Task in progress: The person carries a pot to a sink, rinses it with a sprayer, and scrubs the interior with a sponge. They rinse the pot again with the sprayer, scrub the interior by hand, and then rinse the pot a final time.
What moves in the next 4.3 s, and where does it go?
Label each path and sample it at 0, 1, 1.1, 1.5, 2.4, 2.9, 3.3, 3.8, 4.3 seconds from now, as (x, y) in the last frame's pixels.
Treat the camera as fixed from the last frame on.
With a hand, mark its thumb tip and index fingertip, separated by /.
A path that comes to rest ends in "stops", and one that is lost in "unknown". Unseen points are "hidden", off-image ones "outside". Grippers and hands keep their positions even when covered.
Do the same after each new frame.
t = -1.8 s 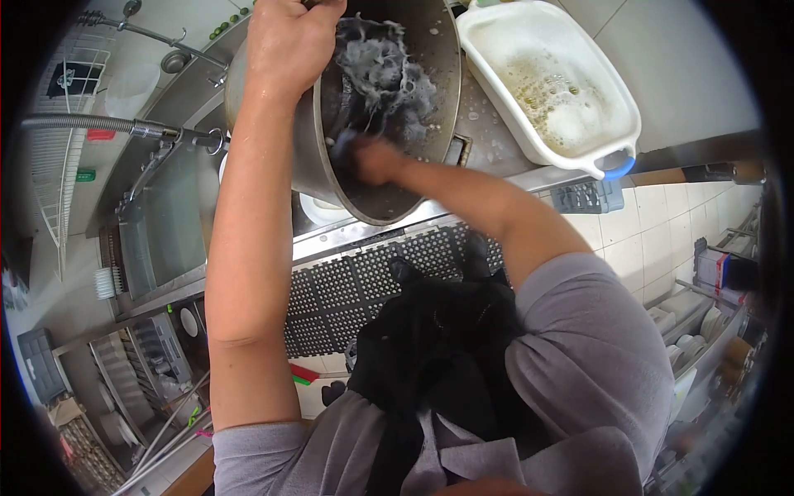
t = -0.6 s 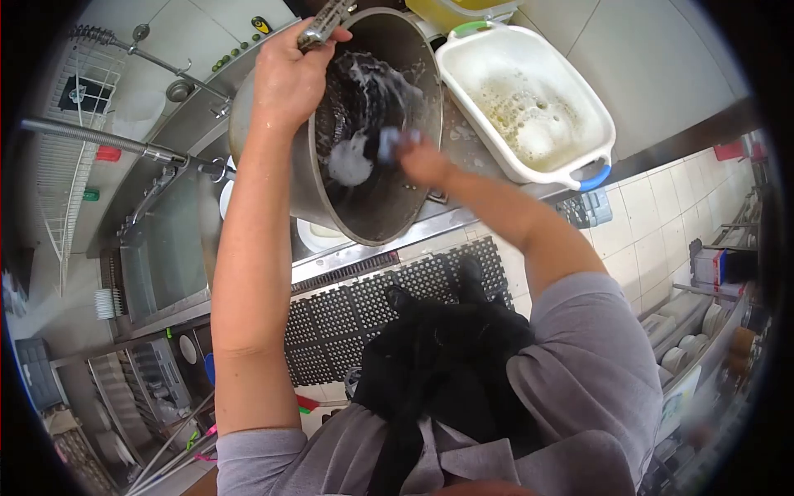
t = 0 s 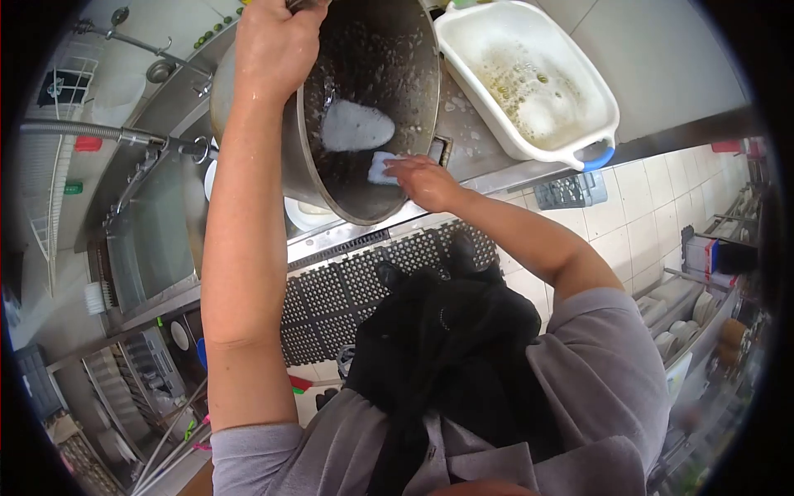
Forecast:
large metal stockpot: (341, 97) (355, 89) (361, 84) (370, 77) (368, 74) (371, 72) (358, 70) (359, 61) (374, 54)
light blue sponge: (386, 169) (328, 117) (310, 149) (300, 39) (297, 60) (296, 72) (325, 56) hidden hidden
left hand: (315, 6)/(329, 1) (317, 0)/outside outside outside outside (316, 6)/outside (308, 3)/outside outside outside
right hand: (394, 193)/(379, 181) (338, 130)/(335, 125) (319, 157)/(315, 151) (296, 61)/(293, 50) (288, 119)/(281, 104) (281, 97)/(273, 84) (323, 71)/(317, 61) (243, 102)/(233, 94) (281, 110)/(269, 90)

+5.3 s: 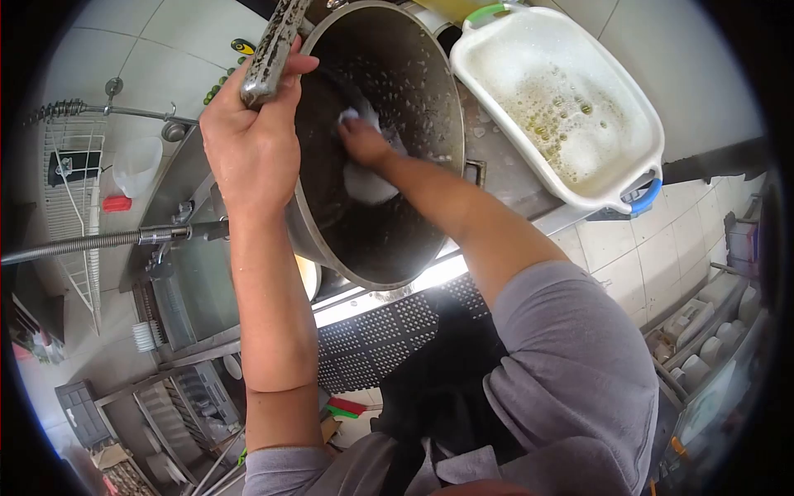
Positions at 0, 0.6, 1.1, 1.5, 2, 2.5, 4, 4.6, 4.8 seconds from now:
large metal stockpot: (370, 146) (368, 145) (332, 158) (343, 155) (309, 161) (300, 203) (346, 279) (326, 284) (328, 284)
light blue sponge: (350, 120) (336, 101) hidden hidden hidden (307, 220) (438, 184) (413, 158) (351, 203)
left hand: (286, 73)/(300, 54) (281, 82)/(299, 61) (295, 42)/(309, 30) (317, 18)/(328, 15) (307, 285)/(293, 274) (290, 292)/(311, 307) (309, 350)/(324, 362) (296, 346)/(308, 358) (295, 347)/(307, 358)
right hand: (344, 140)/(340, 128) (332, 118)/(324, 104) (376, 261)/(357, 227) (321, 275)/(302, 229) (256, 204)/(243, 155) (216, 193)/(208, 145) (430, 226)/(424, 209) (419, 187)/(406, 167) (348, 222)/(340, 205)

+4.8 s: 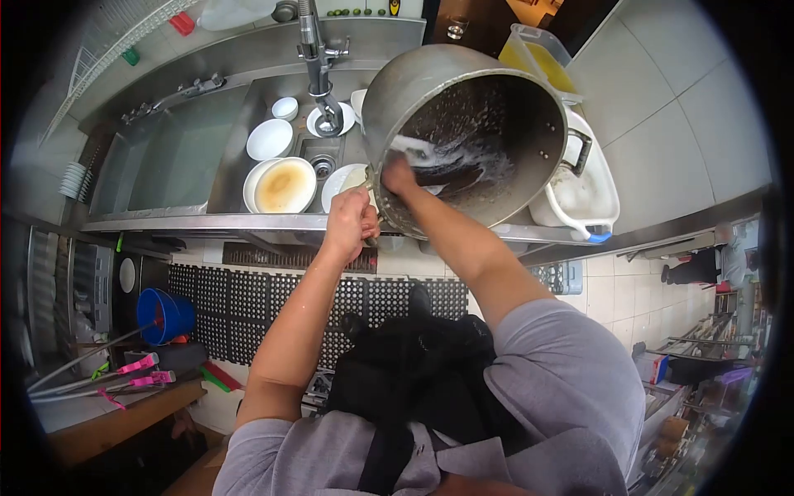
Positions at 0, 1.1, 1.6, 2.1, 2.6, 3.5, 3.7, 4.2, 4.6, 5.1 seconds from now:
large metal stockpot: (465, 140) (460, 148) (453, 153) (459, 155) (464, 149) (473, 140) (465, 152) (469, 168) (473, 164) (486, 166)
light blue sponge: (396, 153) (387, 184) (384, 194) (409, 205) (384, 181) (385, 127) (429, 192) (385, 169) stops
left hand: (364, 187)/(362, 206) (354, 185)/(364, 208) (352, 193)/(357, 210) (353, 173)/(357, 196) (351, 162)/(349, 187) (377, 125)/(365, 153) (399, 71)/(375, 99) (486, 45)/(455, 68) (483, 42)/(449, 64) (492, 46)/(454, 67)
right hand: (384, 164)/(385, 150) (402, 187)/(398, 173) (400, 204)/(394, 190) (430, 223)/(421, 198) (406, 195)/(399, 180) (375, 133)/(381, 116) (428, 203)/(426, 188) (387, 186)/(387, 173) (389, 195)/(383, 178) (391, 184)/(388, 172)

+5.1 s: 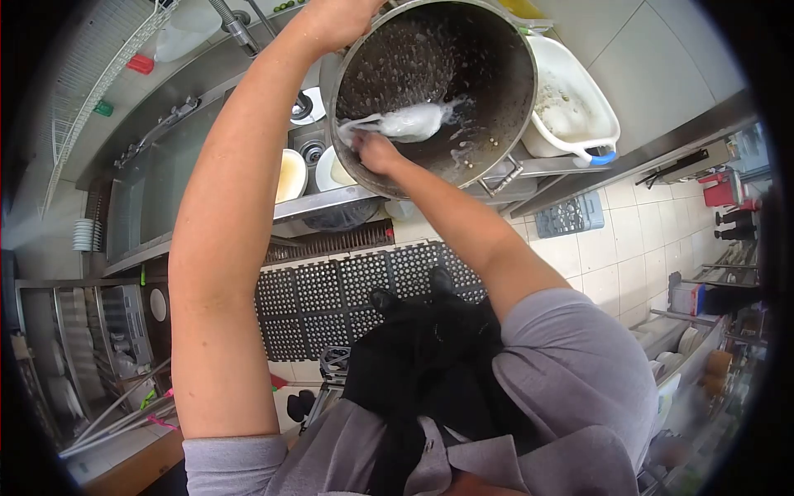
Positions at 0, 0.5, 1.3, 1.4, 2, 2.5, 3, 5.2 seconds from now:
large metal stockpot: (431, 97) (433, 89) (420, 106) (423, 106) (428, 97) (431, 82) (429, 87) (396, 94)
light blue sponge: (355, 139) (363, 126) (439, 173) (389, 170) (371, 145) (359, 129) (373, 144) (398, 145)
left hand: outside/(366, 14) outside/(373, 13) outside outside outside outside/(377, 7) outside/(372, 6) outside
right hand: (367, 148)/(363, 137) (368, 130)/(368, 124) (415, 188)/(424, 167) (387, 173)/(393, 161) (350, 120)/(345, 126) (367, 124)/(367, 124) (367, 139)/(372, 135) (396, 157)/(400, 154)

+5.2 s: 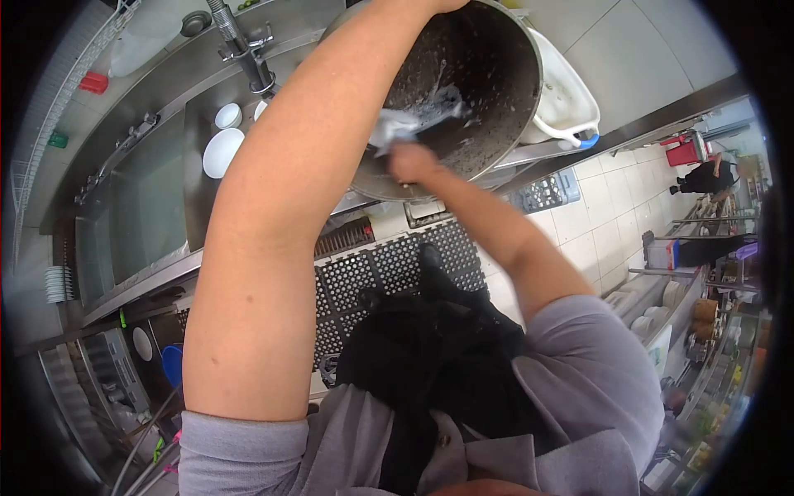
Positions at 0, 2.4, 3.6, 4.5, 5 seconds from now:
light blue sponge: (395, 144) (443, 160) (425, 150) (449, 111) (384, 141)
left hand: outside (543, 16)/outside (329, 146)/(349, 177) (304, 165)/(322, 193) (308, 159)/(326, 187)
right hand: (395, 156)/(396, 152) (437, 192)/(435, 158) (411, 163)/(418, 142) (449, 134)/(450, 126) (382, 139)/(376, 131)

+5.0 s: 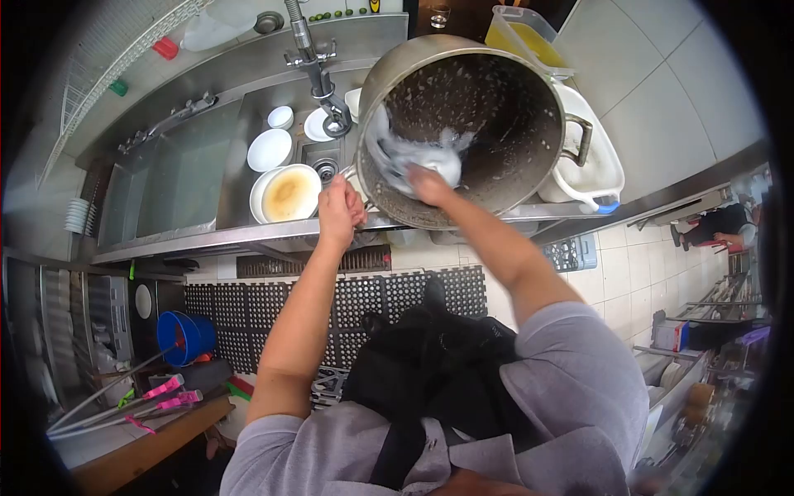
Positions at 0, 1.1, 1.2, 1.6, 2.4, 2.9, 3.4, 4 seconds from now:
large metal stockpot: (460, 131) (457, 139) (457, 140) (455, 134) (468, 125) (478, 146) (481, 152) (499, 151)
light blue sponge: (413, 174) (455, 200) (491, 181) (448, 169) (430, 161) (392, 160) (433, 187) (406, 182)
left hand: (338, 172)/(348, 200) (365, 192)/(364, 174) (371, 198)/(364, 171) (359, 200)/(354, 176) (374, 187)/(370, 174) (468, 55)/(444, 38) (505, 38)/(464, 31) (490, 38)/(456, 33)
right hand: (411, 171)/(408, 163) (462, 216)/(453, 196) (488, 205)/(481, 185) (455, 182)/(448, 172) (433, 169)/(428, 159) (383, 161)/(381, 147) (428, 204)/(423, 188) (410, 215)/(410, 180)

